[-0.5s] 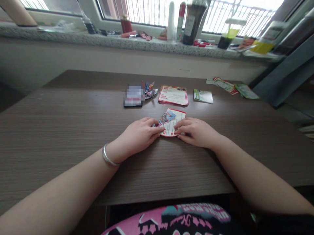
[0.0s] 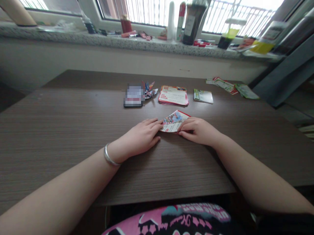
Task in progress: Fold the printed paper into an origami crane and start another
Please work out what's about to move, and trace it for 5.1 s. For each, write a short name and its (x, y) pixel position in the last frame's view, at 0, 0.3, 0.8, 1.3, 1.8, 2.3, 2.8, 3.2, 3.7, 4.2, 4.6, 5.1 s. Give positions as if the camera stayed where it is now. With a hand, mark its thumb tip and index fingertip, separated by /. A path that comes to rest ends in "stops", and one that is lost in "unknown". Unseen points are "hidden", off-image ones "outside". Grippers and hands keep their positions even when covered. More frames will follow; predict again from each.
red-bordered printed paper: (174, 122) (176, 122) (179, 121) (182, 121) (183, 122) (181, 118) stops
left hand: (160, 137)/(165, 127) (161, 138)/(165, 128) (161, 138)/(168, 125) (164, 141)/(171, 130) (164, 141)/(173, 132) (163, 141)/(173, 131) (165, 140)/(173, 131) (166, 139)/(170, 131) (167, 138)/(170, 132) (167, 137)/(169, 132) (166, 136)/(168, 132) (162, 137)/(167, 132)
right hand: (180, 134)/(178, 137) (181, 128)/(178, 131) (183, 124)/(185, 127) (187, 123)/(190, 125) (188, 119)/(188, 115) (175, 129)/(176, 131) (174, 126)/(176, 127) stops

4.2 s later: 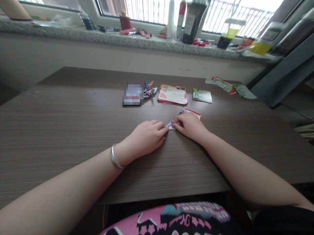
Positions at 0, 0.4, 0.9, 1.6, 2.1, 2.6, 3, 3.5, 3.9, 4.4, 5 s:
red-bordered printed paper: (180, 116) (179, 116) (179, 116) (180, 116) (179, 116) (173, 112) (175, 113) (174, 113) (174, 114) (173, 116) (173, 116)
left hand: (166, 137)/(169, 131) (166, 136)/(168, 131) (162, 137)/(166, 132) (157, 138)/(163, 134) (162, 135)/(167, 129) (165, 140)/(168, 129) (165, 139)/(168, 129) (165, 139)/(169, 129) (164, 139)/(166, 132) (162, 139)/(164, 134) (162, 139)/(163, 135)
right hand: (173, 124)/(175, 126) (173, 124)/(175, 125) (173, 125)/(175, 125) (174, 125)/(177, 126) (173, 125)/(176, 126) (172, 128)/(169, 126) (173, 131)/(168, 129) (174, 132)/(168, 130) (176, 130)/(169, 130) (182, 125)/(175, 125) (190, 120)/(185, 119)

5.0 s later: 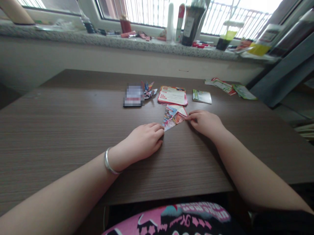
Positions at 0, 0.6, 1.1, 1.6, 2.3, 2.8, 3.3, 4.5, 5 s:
red-bordered printed paper: (174, 117) (174, 116) (174, 115) (173, 116) (174, 117) (173, 117) (175, 118) (176, 123) (171, 130)
left hand: (162, 140)/(164, 136) (164, 137)/(163, 136) (165, 136)/(168, 131) (153, 138)/(161, 137) (160, 138)/(167, 133) (159, 138)/(165, 136) (159, 138)/(163, 138) (164, 139)/(162, 140) (164, 141)/(171, 136)
right hand: (190, 120)/(185, 120) (189, 119)/(185, 118) (177, 130)/(171, 129) (179, 130)/(173, 130) (175, 133)/(165, 131) (180, 131)/(171, 130) (191, 124)/(183, 128) (194, 118)/(191, 120) (180, 130)/(176, 125)

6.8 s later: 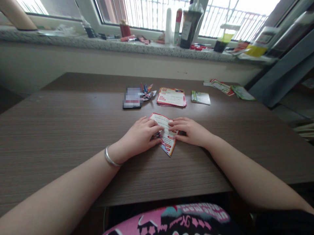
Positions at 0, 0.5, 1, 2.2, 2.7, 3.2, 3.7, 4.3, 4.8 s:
red-bordered printed paper: (166, 133) (165, 133) (166, 129) (167, 128) (168, 127) (165, 124) (165, 125) (165, 126) (166, 123)
left hand: (162, 140)/(164, 131) (160, 133)/(162, 124) (158, 131)/(160, 132) (157, 136)/(159, 129) (155, 132)/(156, 131) (148, 131)/(147, 133) (156, 128)/(147, 125) (152, 132)/(151, 126) (145, 128)/(148, 126)
right hand: (174, 137)/(168, 132) (174, 138)/(167, 131) (175, 134)/(170, 127) (183, 137)/(172, 127) (182, 130)/(176, 128) (182, 129)/(182, 130) (177, 130)/(176, 123) (179, 132)/(176, 125) (184, 130)/(179, 125)

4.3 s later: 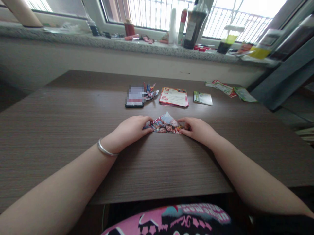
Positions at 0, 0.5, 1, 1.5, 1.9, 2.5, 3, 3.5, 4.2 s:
red-bordered printed paper: (167, 124) (167, 121) (166, 121) (165, 124) (166, 124) (165, 121) (163, 119) (162, 122) (161, 123)
left hand: (153, 129)/(152, 123) (146, 126)/(149, 124) (152, 123)/(154, 123) (157, 134)/(163, 133) (160, 141)/(162, 137) (159, 144)/(163, 136) (164, 136)/(160, 138) (159, 130)/(154, 136) (155, 128)/(152, 131)
right hand: (180, 131)/(177, 123) (185, 129)/(180, 124) (184, 126)/(181, 126) (180, 132)/(177, 133) (179, 135)/(175, 134) (178, 132)/(177, 135) (176, 134)/(174, 134) (175, 132)/(172, 131) (173, 132)/(169, 133)

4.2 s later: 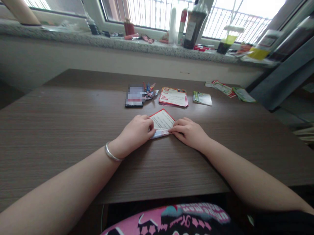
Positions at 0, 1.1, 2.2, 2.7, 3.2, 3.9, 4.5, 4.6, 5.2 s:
red-bordered printed paper: (161, 123) (162, 122) (163, 118) (162, 118) stops
left hand: (156, 128)/(152, 132) (157, 129)/(158, 130) (156, 130)/(158, 128) (156, 130)/(156, 129) (155, 130)/(155, 129) (160, 133)/(161, 125) (163, 138)/(166, 125) stops

